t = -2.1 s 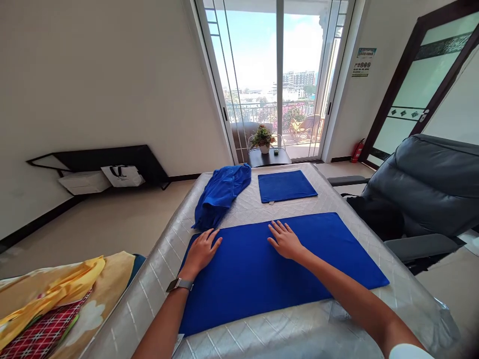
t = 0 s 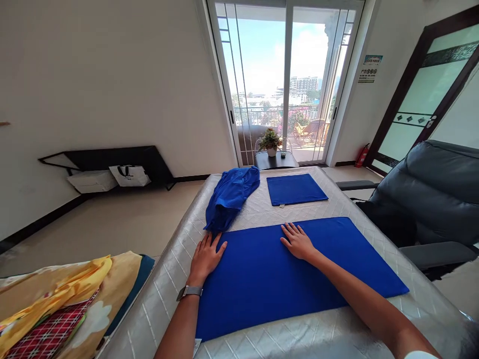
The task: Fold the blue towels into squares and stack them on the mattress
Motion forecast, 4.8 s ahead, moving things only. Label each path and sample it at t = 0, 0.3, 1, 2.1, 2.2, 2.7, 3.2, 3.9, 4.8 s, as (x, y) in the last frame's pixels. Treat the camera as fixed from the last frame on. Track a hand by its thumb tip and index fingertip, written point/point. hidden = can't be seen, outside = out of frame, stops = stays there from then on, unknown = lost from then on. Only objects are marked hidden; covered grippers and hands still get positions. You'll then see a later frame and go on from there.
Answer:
blue towel: (292, 271) (292, 271) (292, 271) (305, 270) (306, 273) (277, 280) (255, 287) (239, 284) (294, 262)
left hand: (225, 244)/(220, 233) (225, 242)/(219, 233) (372, 292)/(363, 281) (427, 279)/(417, 277) (411, 275)/(401, 273) (257, 317)/(253, 314) (197, 345)/(197, 349) (154, 327)/(157, 312) (225, 284)/(213, 255)
right hand: (281, 239)/(281, 226) (337, 224)/(339, 215) (343, 220)/(340, 214) (358, 213)/(357, 212) (353, 210)/(353, 211) (268, 213)/(264, 213) (219, 242)/(215, 242) (240, 211)/(238, 208) (362, 193)/(354, 188)

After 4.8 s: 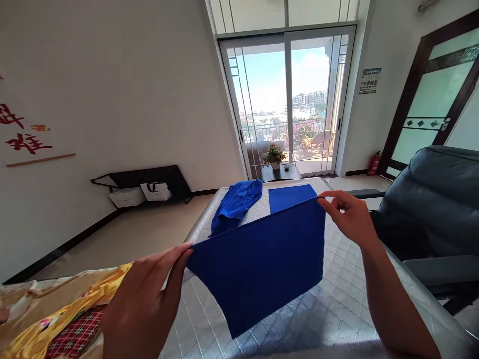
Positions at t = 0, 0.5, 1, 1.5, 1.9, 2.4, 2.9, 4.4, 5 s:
blue towel: (266, 261) (321, 262) (272, 270) (272, 267) (270, 261) (256, 287) (264, 273) (272, 266) (270, 270)
left hand: (191, 263)/(191, 246) (286, 298)/(299, 286) (231, 311)/(236, 309) (224, 308)/(226, 307) (225, 301)/(226, 293) (183, 291)/(186, 275) (208, 233)/(209, 232) (224, 314)/(227, 313) (262, 294)/(263, 287)
right hand: (320, 201)/(318, 196) (307, 183)/(307, 180) (281, 270)/(276, 270) (330, 306)/(324, 296) (330, 289)/(322, 282) (348, 283)/(339, 271) (323, 224)/(323, 221) (330, 299)/(321, 298) (311, 291)/(311, 274)

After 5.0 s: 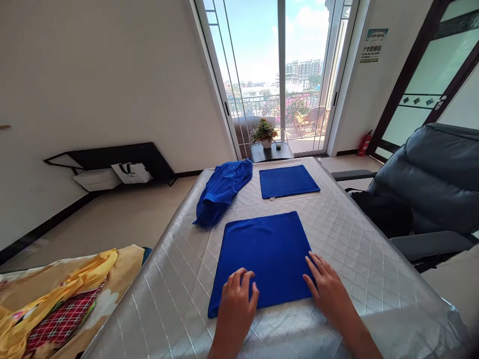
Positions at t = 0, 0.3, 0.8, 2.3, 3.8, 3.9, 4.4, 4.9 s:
left hand: (253, 284)/(255, 276) (288, 280)/(286, 258) (233, 308)/(218, 286) (241, 268)/(229, 251) (238, 235)/(229, 224) stops
right hand: (305, 277)/(304, 259) (294, 276)/(296, 256) (298, 276)/(300, 256) (284, 225)/(289, 214) (286, 224)/(289, 214) (290, 220)/(292, 212) (298, 214)/(297, 212) (284, 222)/(286, 212)

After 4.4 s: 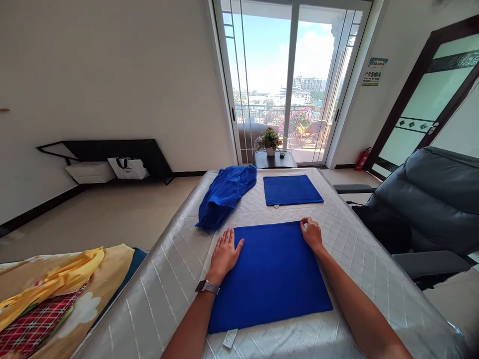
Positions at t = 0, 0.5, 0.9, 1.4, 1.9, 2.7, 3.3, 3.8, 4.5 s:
left hand: (242, 240)/(233, 229) (242, 240)/(232, 229) (242, 241)/(236, 229) (275, 233)/(266, 223) (274, 236)/(267, 225) (246, 239)/(236, 228) stops
right hand: (303, 223)/(302, 221) (290, 230)/(291, 220) (288, 232)/(293, 221) (289, 232)/(294, 221) (290, 232)/(294, 221) (290, 233)/(294, 222) stops

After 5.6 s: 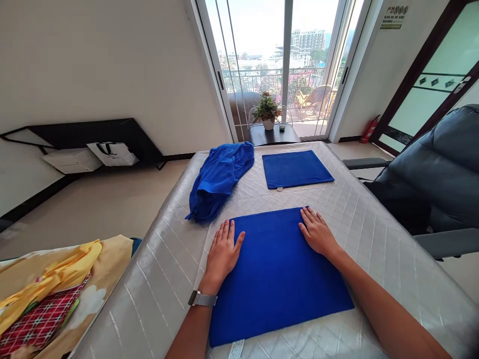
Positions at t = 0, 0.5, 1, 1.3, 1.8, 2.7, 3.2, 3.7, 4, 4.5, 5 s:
left hand: (243, 235)/(232, 220) (242, 235)/(231, 221) (242, 235)/(231, 221) (242, 235)/(232, 220) (242, 235)/(231, 220) (285, 249)/(272, 230) (242, 258)/(228, 241) (241, 257)/(227, 241) unknown
right hand: (300, 222)/(301, 209) (300, 223)/(300, 210) (298, 225)/(301, 210) (298, 225)/(300, 210) (297, 225)/(300, 210) (300, 226)/(302, 211) (307, 243)/(309, 225) (310, 256)/(313, 235) stops

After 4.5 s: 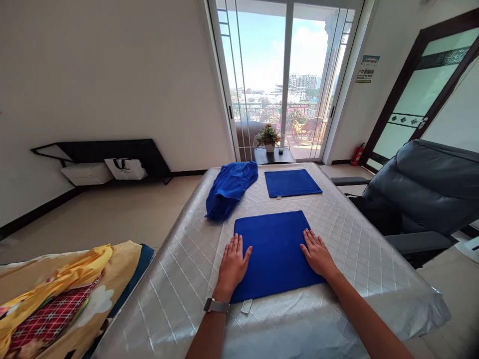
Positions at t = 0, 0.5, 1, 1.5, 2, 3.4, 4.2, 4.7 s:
left hand: (250, 248)/(242, 235) (255, 254)/(248, 239) (256, 254)/(249, 239) (257, 254)/(249, 239) (313, 256)/(305, 239) (302, 275)/(295, 253) (272, 263)/(259, 245) (277, 241)/(267, 228)
right hand: (301, 244)/(303, 231) (301, 247)/(303, 232) (302, 246)/(303, 233) (302, 247)/(304, 233) (308, 255)/(306, 240) (305, 265)/(308, 247) (305, 254)/(306, 238) (298, 236)/(301, 224)

